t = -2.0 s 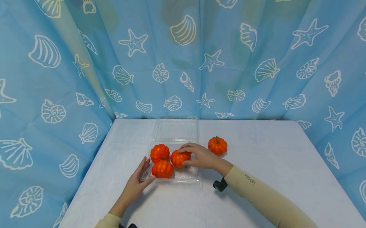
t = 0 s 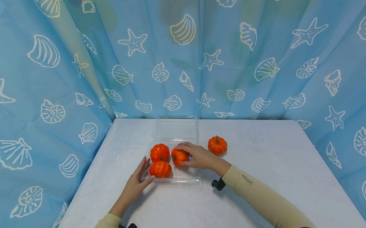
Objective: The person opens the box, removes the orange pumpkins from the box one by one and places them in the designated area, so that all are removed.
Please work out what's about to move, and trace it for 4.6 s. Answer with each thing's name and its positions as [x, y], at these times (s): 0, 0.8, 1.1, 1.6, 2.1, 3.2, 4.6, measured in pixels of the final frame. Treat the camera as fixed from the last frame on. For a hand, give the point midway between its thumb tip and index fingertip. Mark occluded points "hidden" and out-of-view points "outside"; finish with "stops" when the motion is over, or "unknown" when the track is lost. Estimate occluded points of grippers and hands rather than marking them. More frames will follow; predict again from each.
small orange pumpkin: [180, 157] [185, 151] [191, 147] [205, 143] [225, 140] [231, 147] [229, 147]
right hand: [181, 155] [188, 149] [195, 145] [209, 142] [228, 138] [236, 143] [232, 137]

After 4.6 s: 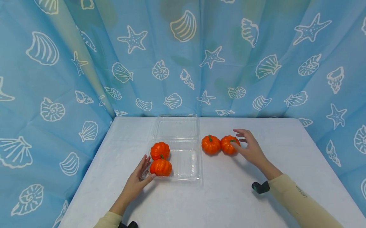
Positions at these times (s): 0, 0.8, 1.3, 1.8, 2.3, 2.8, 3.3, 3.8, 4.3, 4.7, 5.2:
small orange pumpkin: [161, 168] [161, 168] [161, 168] [161, 168] [161, 168] [161, 168] [161, 167] [160, 168] [163, 167] [166, 166] [168, 164]
right hand: [233, 135] [214, 136] [200, 141] [185, 147] [177, 152] [170, 158] [165, 161] [165, 163] [167, 163] [171, 163] [173, 162]

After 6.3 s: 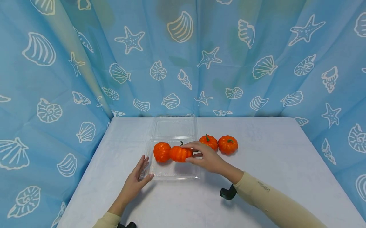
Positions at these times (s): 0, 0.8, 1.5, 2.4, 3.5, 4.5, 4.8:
small orange pumpkin: [181, 153] [200, 148] [211, 154] [212, 161] stops
right hand: [186, 152] [205, 149] [215, 154] [216, 163] [218, 163] [197, 146] [187, 144]

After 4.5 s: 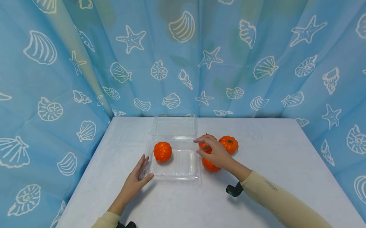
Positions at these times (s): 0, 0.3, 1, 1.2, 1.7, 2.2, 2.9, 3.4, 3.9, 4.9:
small orange pumpkin: [163, 152] [163, 152] [163, 152] [163, 152] [163, 152] [164, 153] [165, 156] [165, 158] [167, 158] [179, 151]
right hand: [198, 146] [187, 144] [171, 142] [170, 143] [167, 145] [168, 148] [169, 152] [168, 153] [170, 154] [183, 149]

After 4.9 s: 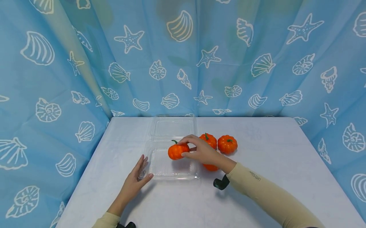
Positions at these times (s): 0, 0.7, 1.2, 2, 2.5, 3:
small orange pumpkin: [178, 151] [203, 143] [225, 144] [234, 156] [233, 157] [232, 159]
right hand: [183, 149] [208, 141] [229, 143] [238, 156] [237, 159] [238, 163]

